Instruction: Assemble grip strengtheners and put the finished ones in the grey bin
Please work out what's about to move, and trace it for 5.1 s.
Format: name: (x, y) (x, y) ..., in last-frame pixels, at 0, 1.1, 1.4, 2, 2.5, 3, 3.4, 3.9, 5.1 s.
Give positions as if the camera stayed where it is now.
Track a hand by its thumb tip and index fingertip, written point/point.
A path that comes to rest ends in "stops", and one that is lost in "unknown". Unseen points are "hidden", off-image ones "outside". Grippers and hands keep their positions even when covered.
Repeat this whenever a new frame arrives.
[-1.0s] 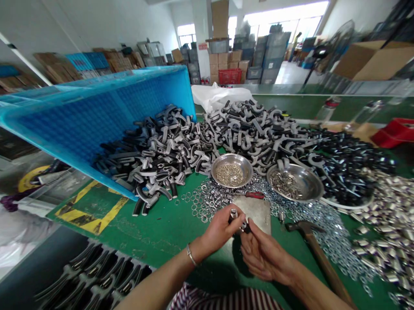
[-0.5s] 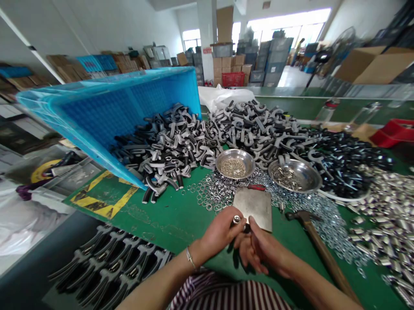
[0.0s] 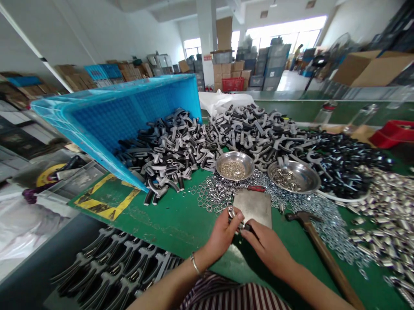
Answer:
claw hammer with wooden handle: (320, 244) (320, 244) (320, 244) (317, 238) (309, 235) (299, 226) (294, 216) (276, 207) (278, 205)
grey and black grip strengthener: (241, 226) (253, 224) (256, 222) (254, 204) (254, 204) (249, 203) (250, 204) (247, 203) (265, 227)
left hand: (240, 216)/(240, 220) (257, 213)/(258, 218) (261, 210)/(261, 215) (286, 180)/(285, 181) (285, 177)/(287, 177) (250, 192)/(247, 196) (254, 198)/(249, 199) (254, 213)/(245, 184) (265, 152)/(266, 152)
right hand: (244, 229)/(243, 241) (262, 223)/(255, 238) (262, 224)/(257, 236) (318, 254)/(306, 260) (321, 245)/(312, 236) (300, 234)/(295, 238) (297, 226)/(289, 220) (282, 212)/(272, 201) (279, 213)/(269, 216)

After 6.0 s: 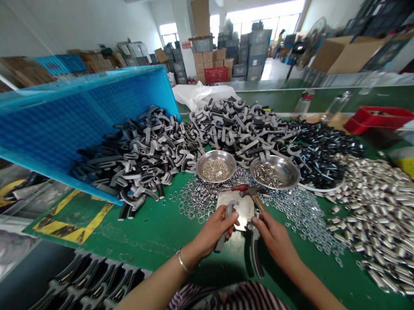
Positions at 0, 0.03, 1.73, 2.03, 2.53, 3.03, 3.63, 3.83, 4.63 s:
claw hammer with wooden handle: (259, 205) (259, 205) (259, 205) (259, 205) (259, 205) (275, 231) (272, 220) (267, 211) (274, 221)
grey and black grip strengthener: (255, 241) (253, 241) (237, 214) (236, 213) (236, 213) (236, 213) (237, 215) (241, 212) (238, 209)
left hand: (239, 216)/(237, 215) (236, 213)/(236, 215) (247, 197)/(241, 196) (266, 173)/(266, 176) (262, 172)/(262, 172) (218, 200)/(217, 201) (237, 203)/(233, 204) (240, 205)/(239, 206) (238, 216)/(231, 187)
right hand: (254, 218)/(257, 228) (252, 218)/(256, 227) (272, 176)/(272, 179) (272, 177)/(271, 176) (264, 192)/(261, 193) (251, 201)/(250, 204) (256, 205)/(259, 207) (260, 206)/(258, 204) (273, 216)/(268, 226)

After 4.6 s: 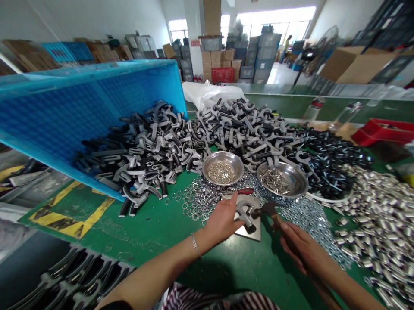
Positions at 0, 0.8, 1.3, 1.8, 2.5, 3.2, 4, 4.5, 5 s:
grey and black grip strengthener: (245, 215) (240, 216) (242, 218) (241, 218) (241, 216) (240, 217) (241, 215) (259, 220) (246, 227)
red-handled awl: (244, 192) (253, 200) (270, 197) (261, 198) (263, 187) (248, 202) (252, 188) stops
left hand: (245, 222)/(238, 192) (230, 202)/(236, 194) (239, 223)/(236, 209) (239, 222)/(233, 204) (239, 221)/(232, 207) (239, 222)/(232, 207) (217, 169)/(221, 169) (222, 181)/(223, 176) (235, 208)/(239, 205)
right hand: (282, 225)/(275, 235) (256, 204)/(250, 198) (261, 198)/(258, 198) (250, 200)/(250, 203) (260, 185)/(249, 193) (241, 209)/(244, 211) (254, 211)/(259, 204) (260, 221)/(256, 219) (252, 225)/(254, 228)

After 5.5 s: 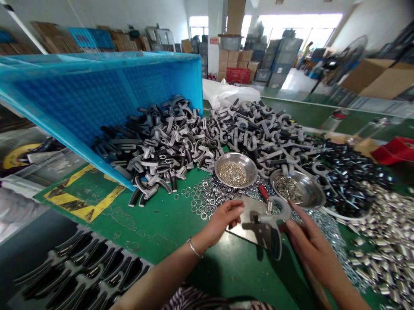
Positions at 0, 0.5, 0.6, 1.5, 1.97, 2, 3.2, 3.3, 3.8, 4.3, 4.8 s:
grey and black grip strengthener: (255, 226) (251, 220) (249, 223) (246, 218) (246, 218) (246, 218) (245, 219) (245, 220) (245, 221) (246, 223) (246, 225)
left hand: (242, 211)/(244, 207) (245, 226)/(249, 214) (242, 222)/(247, 216) (229, 168)/(228, 170) (239, 198)/(240, 198) (240, 200)/(241, 200) (240, 203)/(241, 205) (241, 202)/(242, 204) (249, 202)/(247, 203) (251, 208)/(248, 208) (251, 209)/(248, 209)

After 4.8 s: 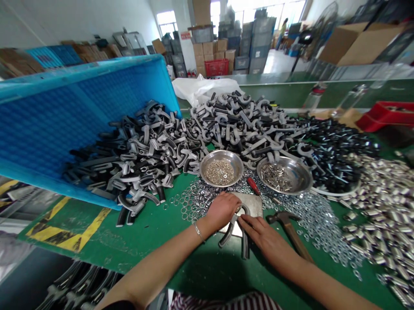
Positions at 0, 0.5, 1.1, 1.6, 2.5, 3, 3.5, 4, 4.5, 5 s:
claw hammer with wooden handle: (296, 241) (296, 241) (295, 240) (282, 231) (278, 235) (269, 236) (279, 231) (288, 227) (288, 227) (302, 243)
left hand: (241, 205)/(239, 205) (246, 207)/(245, 207) (235, 229)/(243, 219) (237, 226)/(241, 219) (236, 224)/(242, 218) (228, 227)/(229, 226) (214, 179)/(216, 179) (214, 171)/(215, 172) (237, 211)/(237, 213) (235, 219)/(241, 213)
right hand: (257, 234)/(238, 222) (258, 231)/(240, 220) (291, 245)/(288, 228) (285, 232)/(275, 210) (283, 235)/(273, 217) (278, 242)/(265, 218) unknown

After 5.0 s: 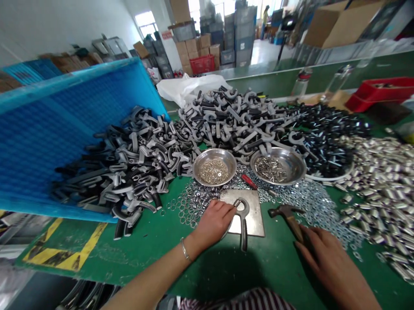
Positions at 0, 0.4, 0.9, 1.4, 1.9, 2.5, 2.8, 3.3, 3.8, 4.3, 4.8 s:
claw hammer with wooden handle: (298, 234) (303, 237) (275, 236) (253, 221) (266, 222) (280, 236) (280, 236) (280, 236) (280, 236) (280, 236) hidden
grey and black grip strengthener: (239, 217) (240, 217) (237, 217) (236, 217) (228, 226) (139, 244) (139, 244) (139, 244) (139, 244) (139, 244) hidden
small silver metal cylinder: hidden hidden hidden hidden hidden hidden (275, 195) (264, 229) (239, 222) (237, 224) (245, 217)
left hand: (232, 217)/(237, 211) (229, 222)/(237, 212) (227, 214)/(233, 206) (227, 212)/(225, 210) (218, 224)/(216, 219) (202, 214)/(206, 210) (244, 191)/(244, 191) (235, 190)/(237, 190) (236, 219)/(235, 215) (233, 239)/(232, 236) (182, 161)/(184, 160)
right hand: (298, 243)/(298, 228) (302, 241)/(296, 239) (291, 243)/(280, 232) (265, 225)/(261, 221) (270, 221)/(272, 231) (273, 194)/(273, 189) (276, 196)/(278, 196) (271, 232)/(266, 227) (240, 218)/(244, 218) (237, 223)/(235, 224) (246, 219)/(245, 214)

